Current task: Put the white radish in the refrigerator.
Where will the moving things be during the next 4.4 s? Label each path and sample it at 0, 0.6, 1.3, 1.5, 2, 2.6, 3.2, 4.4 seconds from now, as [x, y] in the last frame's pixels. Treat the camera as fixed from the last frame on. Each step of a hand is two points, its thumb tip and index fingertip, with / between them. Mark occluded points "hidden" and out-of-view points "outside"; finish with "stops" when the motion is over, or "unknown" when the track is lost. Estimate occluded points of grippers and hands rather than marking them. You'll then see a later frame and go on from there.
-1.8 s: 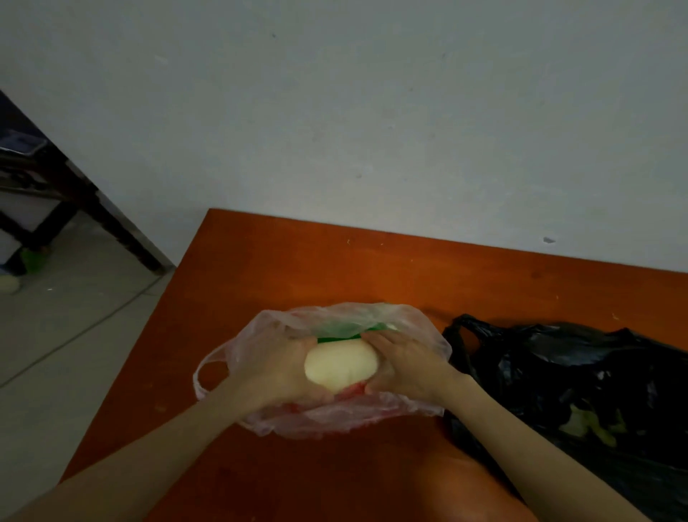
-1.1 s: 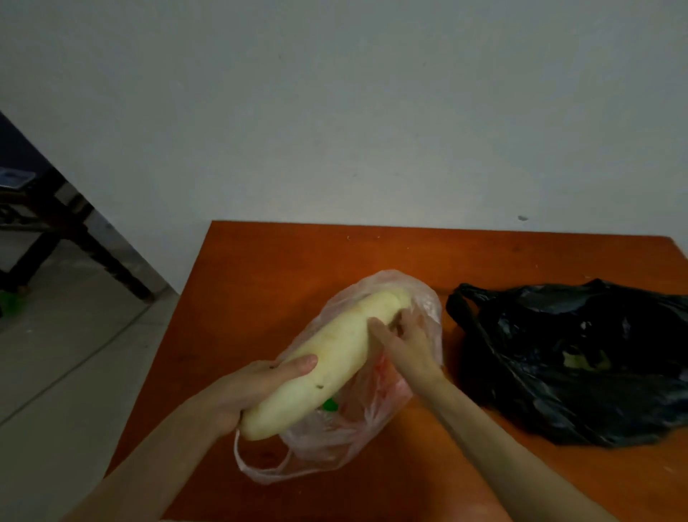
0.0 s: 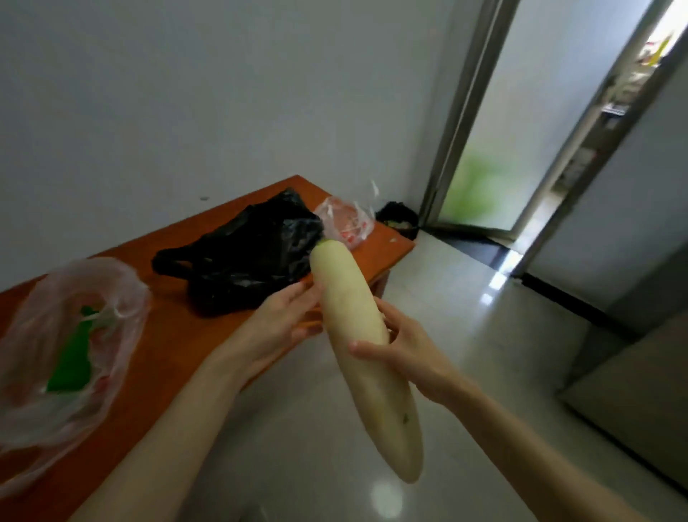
white radish: [365, 355] outside outside outside outside outside outside outside
left hand: [330, 287]/[334, 287] outside outside outside outside outside outside outside
right hand: [342, 341]/[358, 290] outside outside outside outside outside outside outside

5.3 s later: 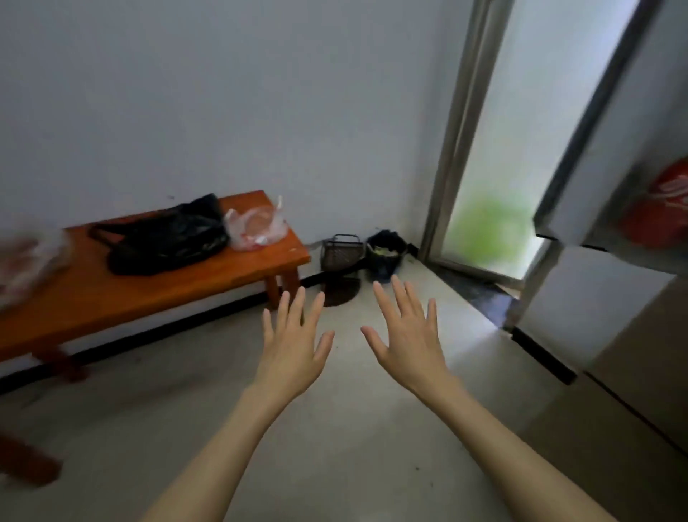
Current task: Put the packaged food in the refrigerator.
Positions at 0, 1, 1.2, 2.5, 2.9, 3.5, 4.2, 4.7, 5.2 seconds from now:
green and white food packet: hidden [20, 277] [20, 277] [20, 277] [23, 278] [11, 263] [4, 259] outside outside
large translucent plastic bag: [27, 264] [27, 264] [27, 264] [8, 271] [6, 289] [17, 279] [4, 266] outside outside
left hand: [331, 325]/[319, 286] outside outside [22, 294]/[2, 285] [21, 285]/outside [5, 263]/outside outside/[8, 273] outside outside
right hand: [363, 324]/[376, 278] [17, 254]/[18, 228] [3, 252]/[5, 232] [1, 257]/outside [44, 265]/[50, 254] [40, 285]/[50, 247] [3, 281]/[12, 279] [6, 255]/[12, 257] outside

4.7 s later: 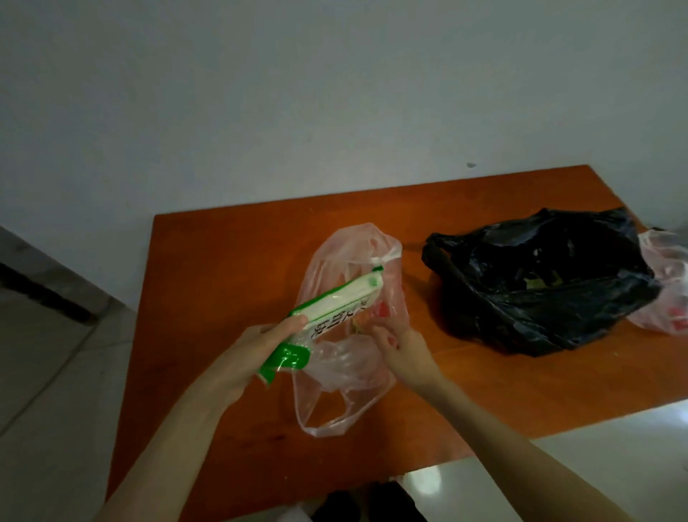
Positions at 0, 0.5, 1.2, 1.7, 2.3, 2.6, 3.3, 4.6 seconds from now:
green and white food packet: [325, 320] [433, 344] hidden hidden hidden hidden hidden hidden
large translucent plastic bag: [347, 328] [360, 337] hidden hidden hidden hidden hidden hidden
left hand: [314, 318]/[313, 333] [414, 366]/[395, 332] unknown
right hand: [372, 325]/[363, 314] [449, 344]/[430, 332] outside unknown

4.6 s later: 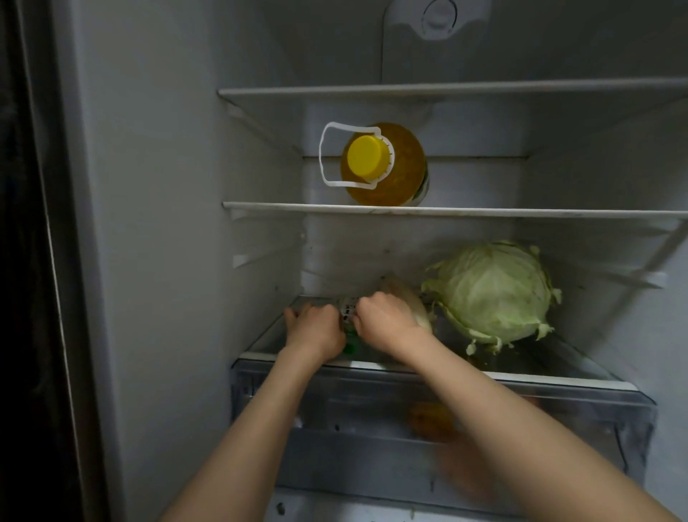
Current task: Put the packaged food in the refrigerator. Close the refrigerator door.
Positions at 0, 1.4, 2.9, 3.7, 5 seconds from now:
left refrigerator door: outside outside outside outside [307, 274]

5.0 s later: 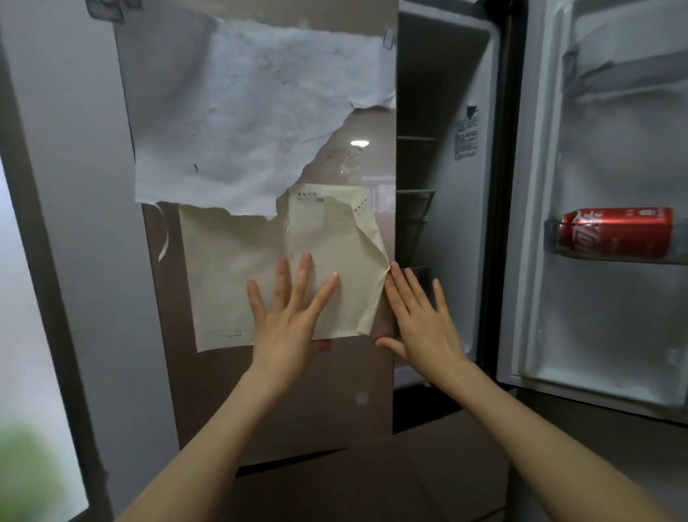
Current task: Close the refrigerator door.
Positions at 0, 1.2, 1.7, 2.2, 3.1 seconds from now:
left refrigerator door: [274, 231] [286, 239] stops
right refrigerator door: [602, 210] [602, 210] [588, 194] [593, 209] [487, 219]
left hand: [324, 349]/[334, 271] [498, 339]/[506, 293] outside outside [504, 302]/[465, 243]
right hand: [379, 352]/[392, 277] [601, 324]/[606, 284] outside outside [531, 271]/[550, 212]

